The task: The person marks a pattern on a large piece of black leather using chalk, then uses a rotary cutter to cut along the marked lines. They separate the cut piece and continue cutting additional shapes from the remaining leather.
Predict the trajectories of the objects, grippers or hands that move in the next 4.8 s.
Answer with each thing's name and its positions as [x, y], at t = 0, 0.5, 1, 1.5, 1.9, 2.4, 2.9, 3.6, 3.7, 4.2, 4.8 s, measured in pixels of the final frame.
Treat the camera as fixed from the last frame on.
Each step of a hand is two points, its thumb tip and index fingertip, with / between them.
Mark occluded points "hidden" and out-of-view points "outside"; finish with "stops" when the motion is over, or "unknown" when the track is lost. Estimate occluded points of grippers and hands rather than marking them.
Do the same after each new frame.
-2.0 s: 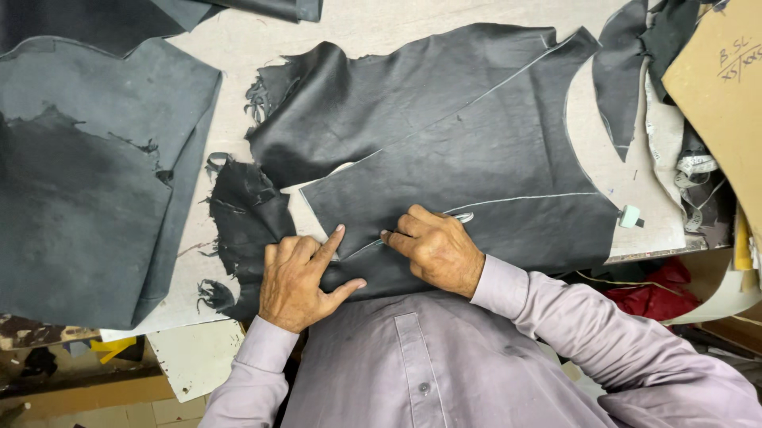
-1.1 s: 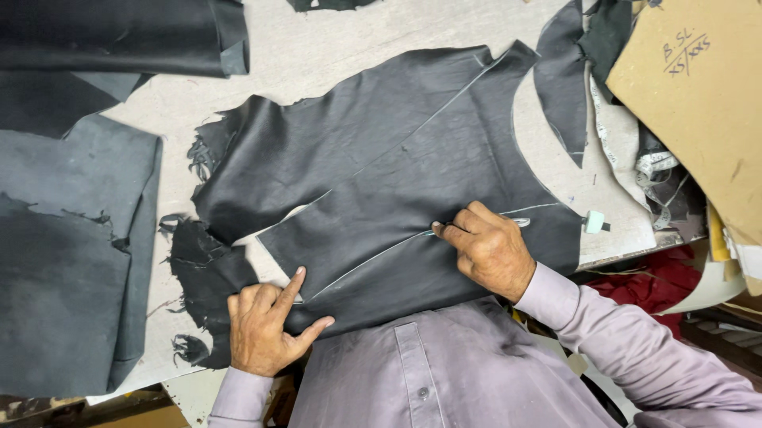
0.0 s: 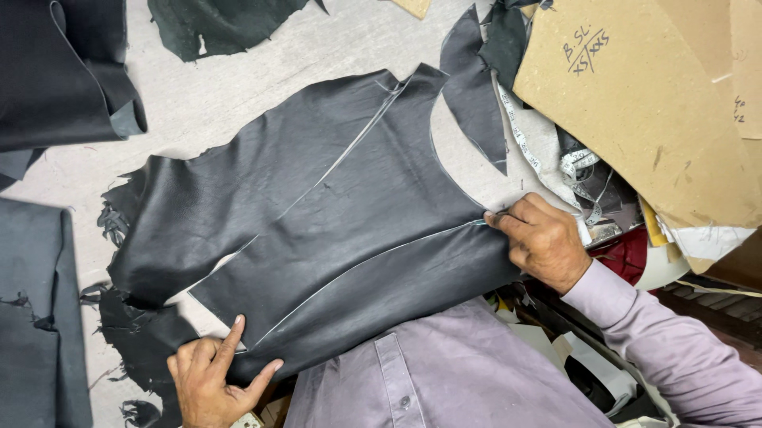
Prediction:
teal utility knife: [502, 219] [620, 215] [503, 193] [506, 203] [503, 177] [126, 30] [418, 236] [496, 264] [480, 207] [367, 86] [376, 90]
tapered leather panel: [363, 216] [364, 223] [357, 225] [382, 220] [384, 198] [23, 112] outside stops
large black leather hide: [387, 295] [387, 295] [387, 295] [387, 295] [387, 295] [387, 295] [387, 295] [309, 335] [283, 330] [236, 295] [249, 284]
left hand: [280, 364]/[242, 318] [268, 354]/[215, 334] [266, 363]/[250, 339] [245, 357]/[240, 354] [200, 389]/[196, 386] outside [5, 397]/outside [79, 401]/[68, 396] [31, 400]/[15, 405] [16, 322]/outside [36, 315]/outside
right hand: [510, 227]/[493, 219] [566, 224]/[542, 206] [456, 202]/[461, 199] [471, 177]/[477, 178] [487, 139]/[483, 136] [78, 51]/[94, 47] [391, 223]/[393, 204] [474, 252]/[488, 265] [461, 207]/[479, 217] [316, 120]/[336, 55] [325, 112]/[348, 69]

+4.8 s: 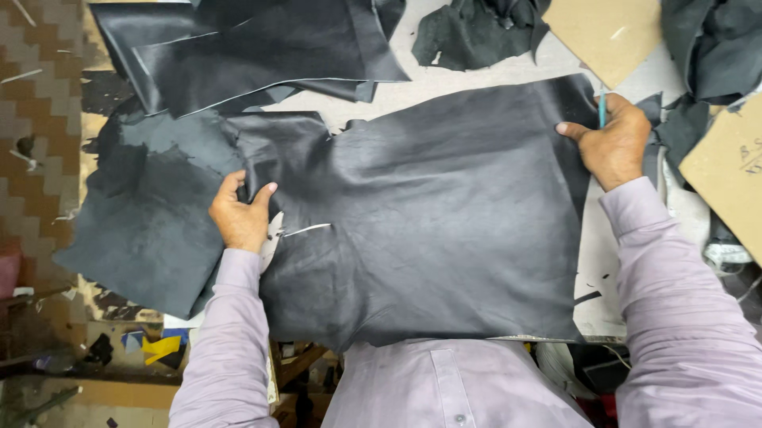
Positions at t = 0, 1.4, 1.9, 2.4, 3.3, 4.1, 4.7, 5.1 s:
teal utility knife: [602, 109] [621, 149] stops
tapered leather panel: [276, 53] [274, 46] [364, 144] [450, 237] [425, 201] [389, 186] [414, 193] [420, 189]
large black leather hide: [429, 220] [390, 228] [390, 228] [390, 228] [390, 228] [421, 243] [436, 250] [436, 250]
left hand: [276, 180]/[244, 166] [387, 306]/[354, 254] [337, 266]/[320, 224] [326, 200]/[305, 180] [345, 209]/[318, 178] [383, 225]/[336, 174] [348, 220]/[300, 177] [356, 229]/[303, 180]
right hand: [546, 116]/[583, 90] [345, 22]/[359, 17] unknown

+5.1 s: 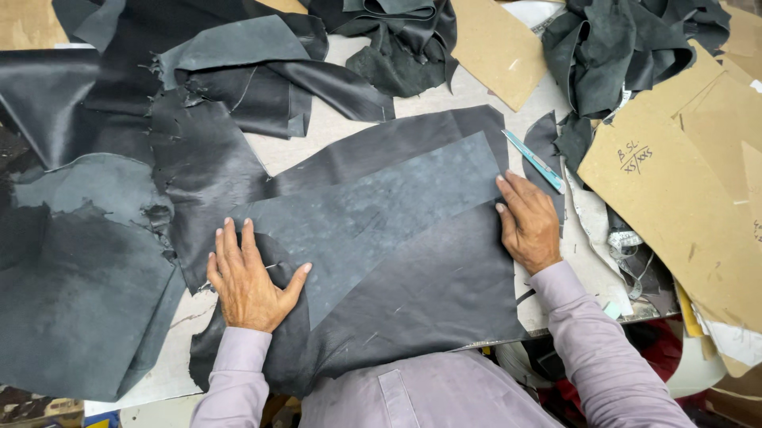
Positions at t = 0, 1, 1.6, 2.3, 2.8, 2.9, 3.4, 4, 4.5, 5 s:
tapered leather panel: [369, 218] [378, 215] [379, 225] [370, 230] [370, 222] [370, 220] [367, 219] [420, 235] [413, 246] [382, 238]
left hand: [310, 265]/[249, 222] [316, 279]/[249, 232] [315, 294]/[256, 246] [320, 333]/[313, 322] [307, 291]/[305, 290] [306, 289]/[304, 288] [304, 291]/[301, 292] [363, 346]/[364, 330] [353, 295]/[344, 246] [258, 274]/[257, 252]
right hand: [499, 202]/[498, 181] [490, 206]/[492, 188] [491, 220]/[488, 202] [436, 298]/[433, 283] [422, 300]/[416, 286] [424, 298]/[419, 286] [393, 275]/[389, 255] [423, 296]/[420, 287] [475, 221]/[458, 193] [416, 277]/[409, 254]

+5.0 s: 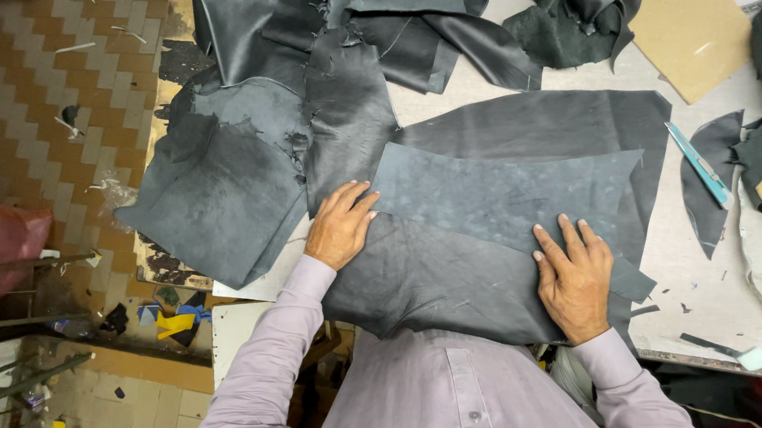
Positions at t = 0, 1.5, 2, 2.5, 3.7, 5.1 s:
tapered leather panel: [512, 204] [510, 215] [510, 207] [520, 203] [519, 189] [505, 202]
left hand: [380, 212]/[384, 191] [377, 216]/[385, 202] [375, 214]/[382, 201] [378, 208]/[385, 196] [431, 205]/[437, 196] [414, 200]/[410, 192]
right hand: [537, 253]/[536, 228] [628, 322]/[634, 310] [631, 295]/[638, 281] [693, 194]/[690, 170] [540, 195]/[546, 176] [653, 188]/[663, 171]

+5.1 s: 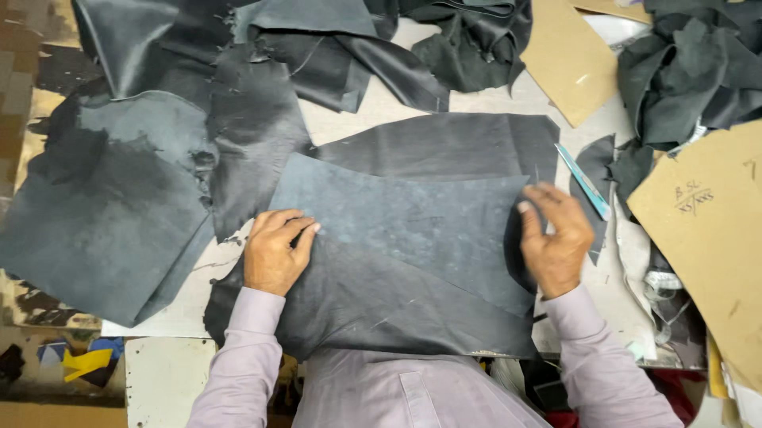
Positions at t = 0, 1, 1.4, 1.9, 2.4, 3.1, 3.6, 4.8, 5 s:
teal utility knife: [582, 182] [480, 151] [322, 165] [374, 183] [444, 201] [493, 199] [538, 189] [571, 190] [555, 269]
left hand: [315, 225]/[311, 217] [316, 187]/[291, 162] [308, 193]/[288, 156] [325, 190]/[288, 152] [360, 193]/[334, 165] [429, 232]/[420, 190] [432, 232]/[423, 192] [479, 260]/[482, 190] [489, 252]/[494, 184]
right hand: [528, 210]/[534, 195] [448, 146]/[445, 131] [298, 151]/[285, 139] [342, 163]/[325, 145] [414, 174]/[398, 164] [484, 182]/[465, 167] [559, 166]/[546, 160] [565, 173]/[572, 166] [558, 232]/[556, 219]

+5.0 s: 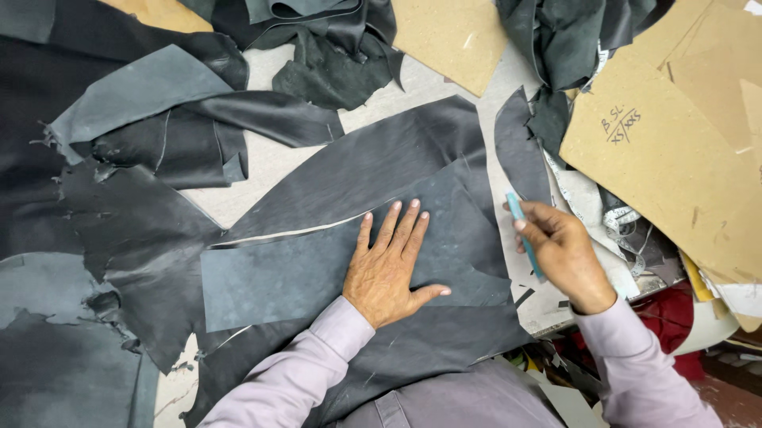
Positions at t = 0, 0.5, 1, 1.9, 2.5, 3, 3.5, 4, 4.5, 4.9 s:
teal utility knife: [525, 235] [461, 197] [458, 228] [545, 261] [476, 263] [466, 258] [457, 236] [455, 241] [465, 277] [482, 285]
left hand: [451, 280]/[428, 206] [439, 265]/[445, 179] [439, 262]/[447, 170] [460, 274]/[456, 206] [462, 302]/[457, 226] [460, 303]/[453, 208] [457, 300]/[448, 198] stops
right hand: [511, 223]/[505, 209] [457, 198]/[466, 171] [455, 214]/[457, 193] [542, 244]/[547, 223] [474, 269]/[479, 245] [462, 247]/[469, 223] [454, 225]/[461, 201] [450, 224]/[455, 207] [457, 264]/[460, 244] [476, 281]/[472, 261]

